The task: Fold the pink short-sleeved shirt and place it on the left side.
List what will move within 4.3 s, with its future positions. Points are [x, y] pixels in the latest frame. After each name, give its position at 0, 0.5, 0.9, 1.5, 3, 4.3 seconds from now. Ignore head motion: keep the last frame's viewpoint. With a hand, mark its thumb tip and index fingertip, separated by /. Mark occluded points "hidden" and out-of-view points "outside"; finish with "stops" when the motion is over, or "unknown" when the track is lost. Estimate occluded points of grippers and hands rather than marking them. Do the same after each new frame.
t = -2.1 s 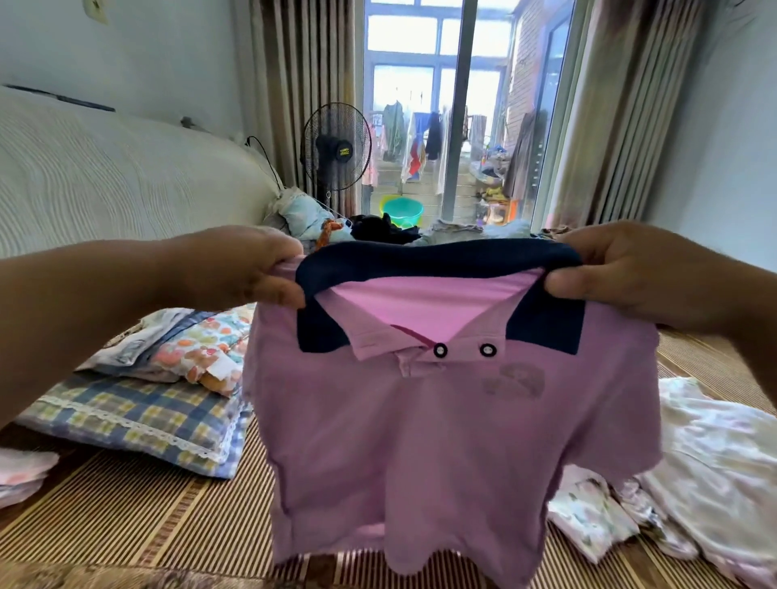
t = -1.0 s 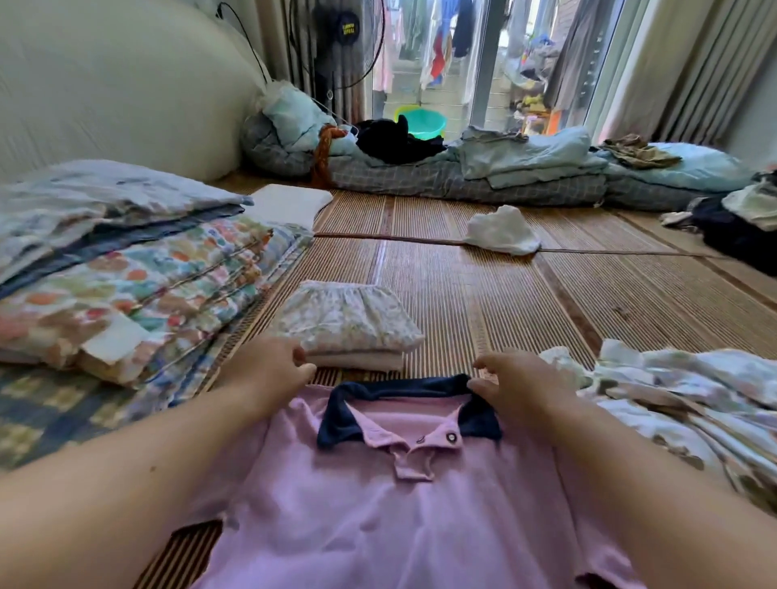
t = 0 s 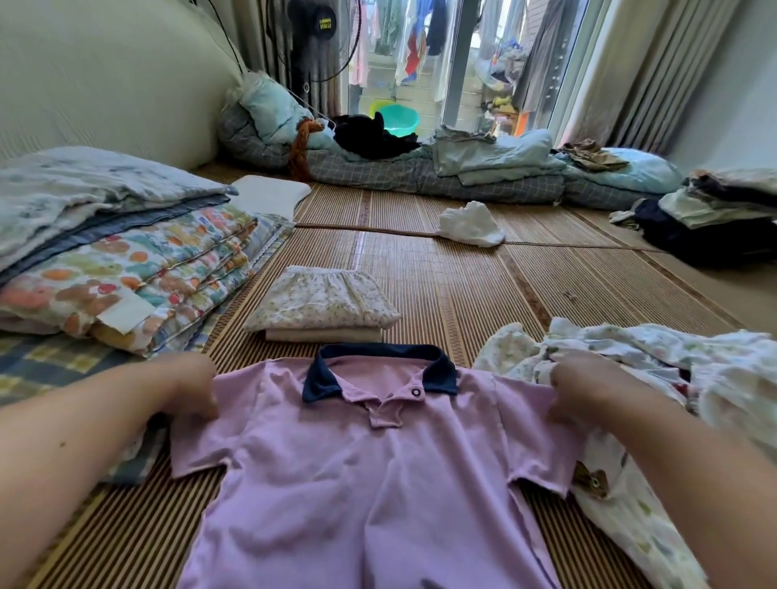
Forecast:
pink polo shirt with navy collar: [376, 474] [375, 492] [380, 555] outside [381, 469] outside
left hand: [216, 413]/[202, 398] [366, 359]/[359, 369] [289, 461]/[257, 481] [140, 521]/[172, 522] [308, 321]/[316, 316] outside
right hand: [545, 415]/[567, 405] [425, 367]/[424, 376] [471, 482]/[497, 498] [623, 562]/[605, 569] [454, 338]/[461, 326] outside

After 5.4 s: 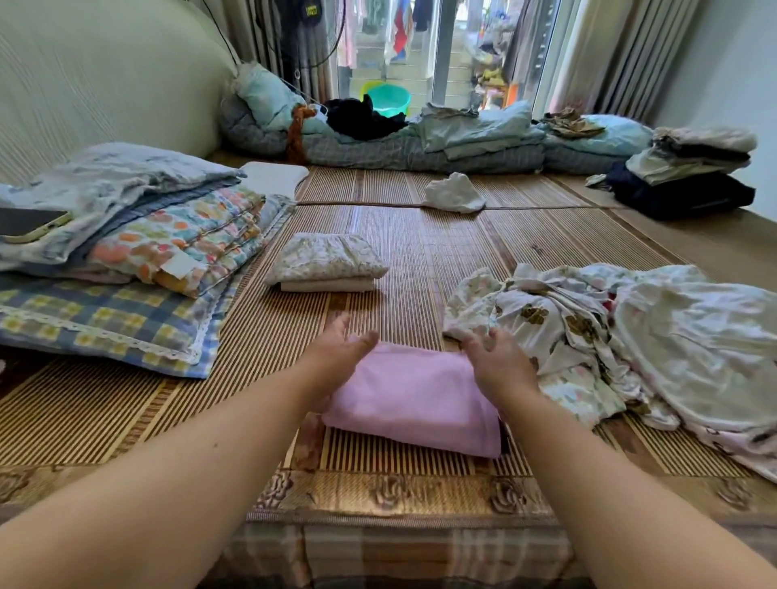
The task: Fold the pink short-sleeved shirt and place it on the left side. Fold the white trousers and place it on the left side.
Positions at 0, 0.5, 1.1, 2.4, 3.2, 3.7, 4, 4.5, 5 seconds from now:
pink polo shirt with navy collar: [415, 398] [416, 405] [382, 311] [319, 252] stops
white trousers with faint print: [698, 346] [698, 346] [698, 346] [698, 346] [698, 346] [698, 346] [699, 338] [671, 325] [520, 290]
left hand: [381, 328]/[349, 313] [367, 377]/[347, 343] [330, 327]/[347, 288] [507, 362]/[505, 310] [605, 308]/[587, 321] [624, 343]/[617, 332] [648, 335]/[638, 336] outside [457, 83]/[485, 101]
right hand: [464, 331]/[481, 326] [439, 388]/[463, 346] [418, 311]/[412, 265] [504, 342]/[531, 294] [607, 369]/[615, 340] [642, 362]/[634, 337] [659, 348]/[658, 332] outside/[770, 204] [691, 67]/[687, 58]

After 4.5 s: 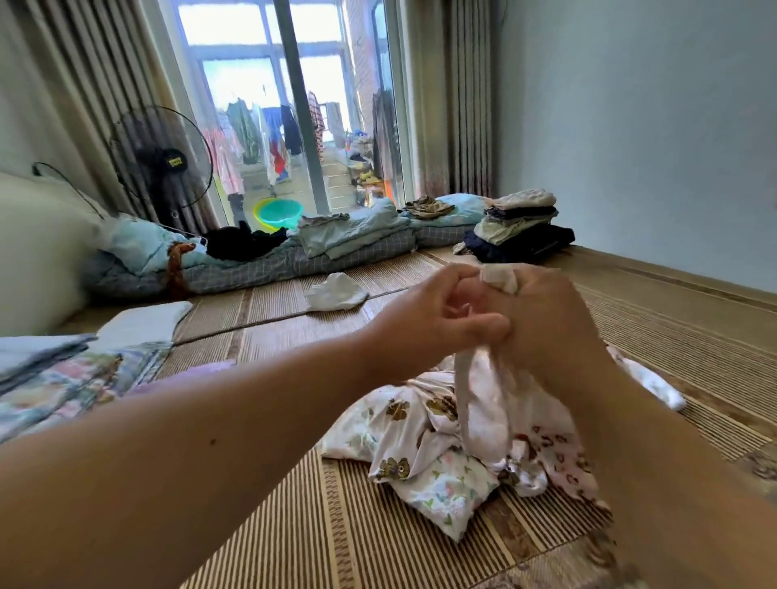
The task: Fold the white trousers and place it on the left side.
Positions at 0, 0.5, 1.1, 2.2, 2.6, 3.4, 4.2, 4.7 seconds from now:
white trousers with faint print: [492, 395] [292, 440] [60, 457] [83, 489] [48, 524] [186, 349] outside [237, 585]
left hand: [509, 330]/[495, 296] [143, 282]/[160, 299] outside outside outside [131, 238]/[127, 247] outside outside
right hand: [460, 279]/[466, 303] [296, 252]/[295, 244] [159, 198]/[111, 160] [120, 223]/[94, 205] outside [201, 218]/[204, 210] outside outside

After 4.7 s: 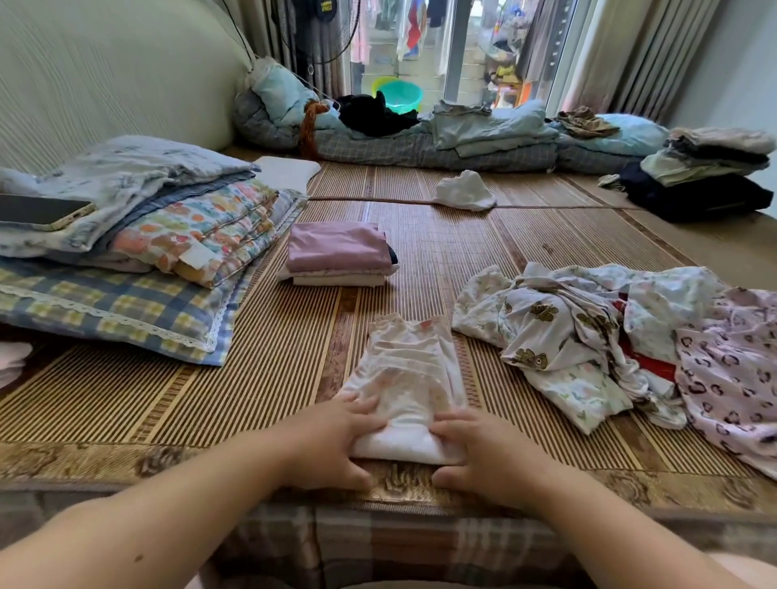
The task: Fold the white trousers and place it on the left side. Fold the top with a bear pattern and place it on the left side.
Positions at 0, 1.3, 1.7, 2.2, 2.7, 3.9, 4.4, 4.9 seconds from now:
white trousers with faint print: [404, 391] [403, 382] [384, 301] [339, 236] stops
bear-patterned top: [559, 322] [559, 322] [559, 322] [559, 322] [559, 322] [549, 338] [598, 282] [493, 228]
left hand: [382, 474]/[401, 403] [385, 383]/[360, 339] [357, 314]/[357, 269] [313, 234]/[315, 215] [392, 267]/[388, 234] [599, 311]/[589, 310] [642, 195]/[640, 205] outside
right hand: [427, 467]/[418, 415] [421, 375]/[435, 355] [408, 299]/[404, 260] [364, 230]/[359, 217] [409, 262]/[417, 232] [632, 349]/[625, 336] [623, 294]/[647, 272] [613, 162]/[598, 191]

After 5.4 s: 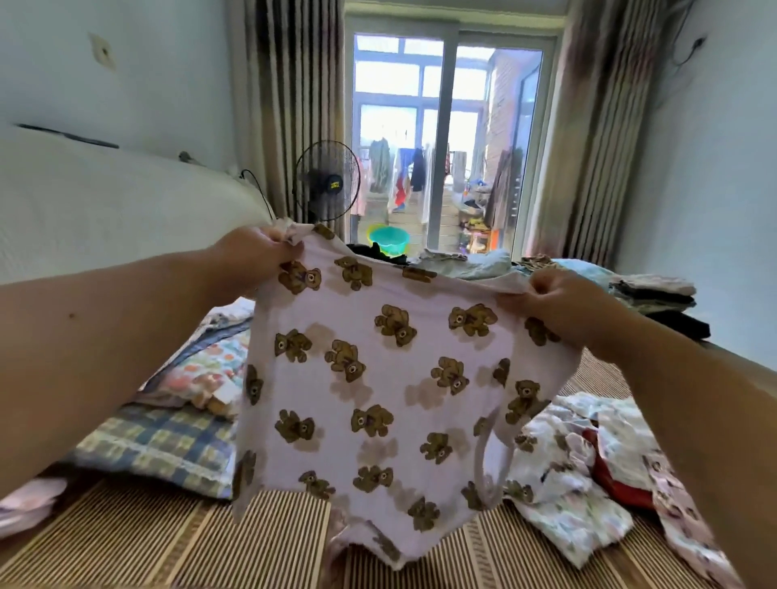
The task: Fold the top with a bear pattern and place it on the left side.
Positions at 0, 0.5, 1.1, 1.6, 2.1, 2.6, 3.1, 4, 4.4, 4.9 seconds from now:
bear-patterned top: [388, 383] [424, 424] [391, 414] [376, 478] [425, 513] [410, 434] [399, 442] [379, 508] [379, 511] [386, 514]
left hand: [309, 242]/[306, 256] [445, 359]/[448, 318] [408, 316]/[401, 313] [339, 401]/[332, 394] [406, 400]/[390, 404] [335, 300]/[340, 305] [312, 298]/[293, 309] [328, 424]/[317, 426] [265, 475]/[258, 470] [350, 405]/[346, 416]
right hand: [494, 293]/[511, 306] [392, 299]/[413, 305] [381, 459]/[420, 454] [440, 397]/[419, 401] [483, 398]/[464, 398] [515, 311]/[521, 335] [548, 301]/[542, 319] [422, 419]/[430, 421] [481, 467]/[487, 457] [425, 409]/[429, 420]

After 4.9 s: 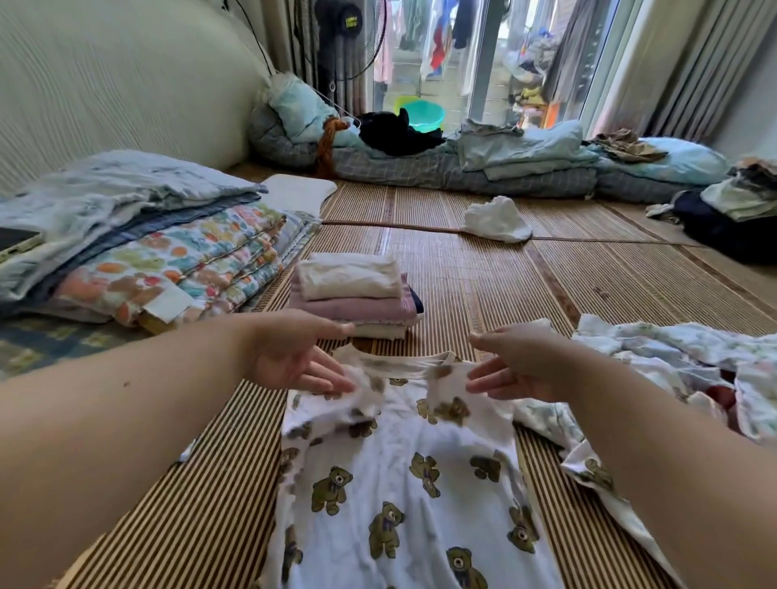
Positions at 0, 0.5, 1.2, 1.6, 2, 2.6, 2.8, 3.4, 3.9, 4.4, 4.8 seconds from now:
bear-patterned top: [401, 474] [401, 462] [395, 474] [389, 461] [373, 491] [391, 549] [385, 587] outside [399, 523] [412, 526] [383, 320]
left hand: [351, 335]/[346, 348] [344, 368]/[329, 364] [299, 451]/[305, 451] [310, 536]/[317, 497] outside outside outside outside [362, 507]/[338, 485] [349, 520]/[376, 445] [338, 330]/[341, 255]
right hand: [468, 346]/[472, 360] [455, 394]/[466, 380] [511, 471]/[511, 474] [462, 478]/[475, 467] [433, 487]/[407, 454] outside outside outside [430, 486]/[472, 484] [457, 522]/[436, 449] [438, 323]/[422, 266]

